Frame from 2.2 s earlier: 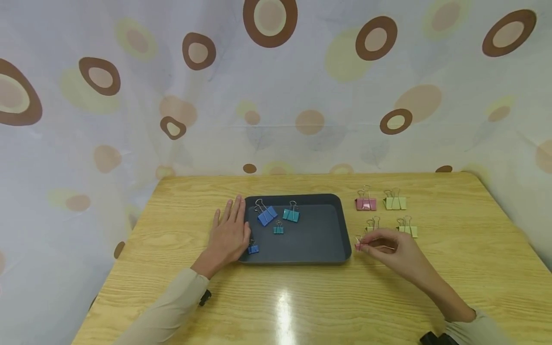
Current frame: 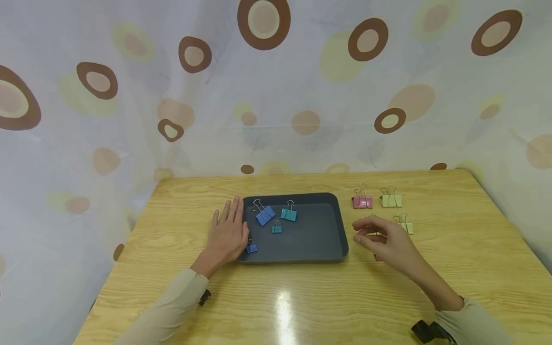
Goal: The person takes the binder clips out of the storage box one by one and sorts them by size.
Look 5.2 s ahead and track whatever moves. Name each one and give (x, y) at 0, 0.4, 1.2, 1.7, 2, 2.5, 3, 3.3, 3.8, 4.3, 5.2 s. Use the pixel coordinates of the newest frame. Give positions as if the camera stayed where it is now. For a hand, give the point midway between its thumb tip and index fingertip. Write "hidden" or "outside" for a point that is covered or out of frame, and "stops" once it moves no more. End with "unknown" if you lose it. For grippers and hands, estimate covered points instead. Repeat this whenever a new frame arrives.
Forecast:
small teal binder clip: (277, 229) (277, 229) (277, 229) (276, 230) (275, 232) (275, 233) (301, 234) (314, 237) (339, 239) (370, 243) (408, 253)
right hand: (357, 230) (323, 228) (286, 226) (284, 228) (283, 230) (285, 231) (309, 233) (322, 235) (346, 236) (375, 240) (413, 248)

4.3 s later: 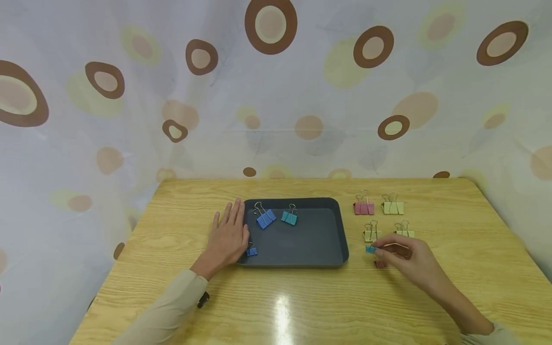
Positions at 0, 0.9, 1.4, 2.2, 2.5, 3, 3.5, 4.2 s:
small teal binder clip: (371, 249) (410, 261) stops
right hand: (376, 247) (415, 255) (417, 255) (391, 237) (366, 232) (318, 225) (289, 218) (270, 217)

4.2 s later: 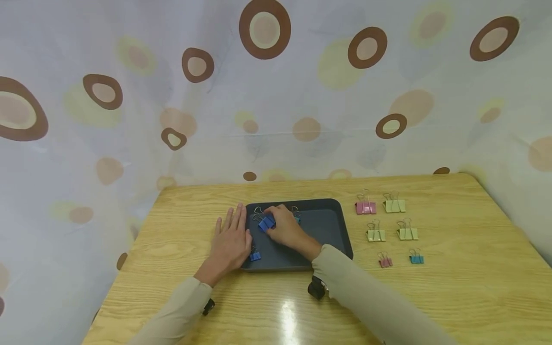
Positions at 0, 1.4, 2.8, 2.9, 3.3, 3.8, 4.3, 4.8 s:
large blue binder clip: (267, 222) (277, 226) (331, 229) (339, 228) (364, 226) (396, 218) (418, 208) (426, 204)
right hand: (272, 220) (284, 221) (337, 224) (344, 223) (369, 220) (400, 213) (423, 204) (429, 200)

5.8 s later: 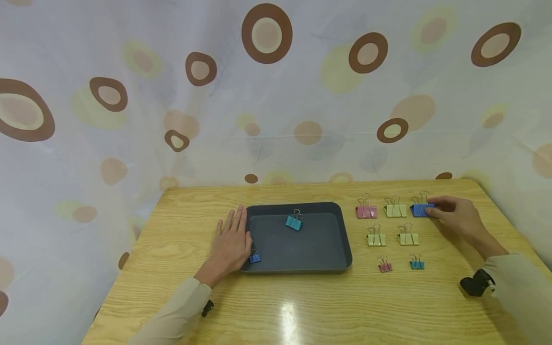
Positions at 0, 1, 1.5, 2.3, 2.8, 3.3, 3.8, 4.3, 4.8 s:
right hand: (426, 204) (410, 197) (382, 204) (324, 216) (311, 219) (305, 221) (301, 223) (303, 223) (309, 221)

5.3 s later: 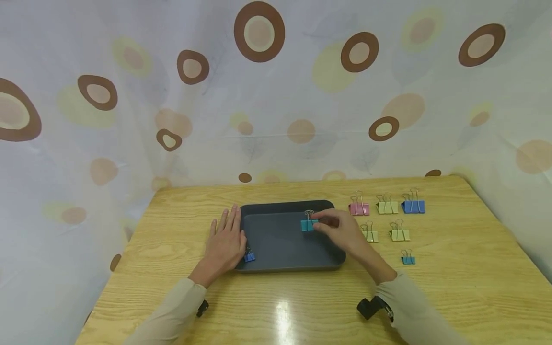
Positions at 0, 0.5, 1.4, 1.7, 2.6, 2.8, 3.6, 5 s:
medium teal binder clip: (309, 225) (326, 228) (381, 229) (401, 228) (426, 235) stops
right hand: (317, 221) (334, 223) (388, 223) (407, 223) (432, 226) (430, 227) (435, 220) (341, 227)

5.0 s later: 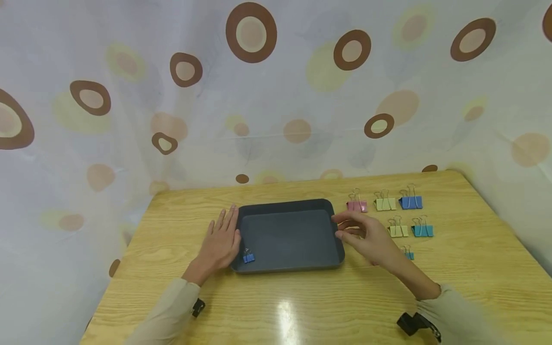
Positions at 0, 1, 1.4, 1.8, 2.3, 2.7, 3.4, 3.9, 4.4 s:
small blue binder clip: (248, 258) (248, 258) (248, 258) (248, 258) (250, 258) (253, 258) (272, 249) (301, 245) (337, 248)
right hand: (339, 225) (284, 249) (271, 251) (261, 253) (257, 254) (260, 252) (280, 244) (308, 240) (343, 243)

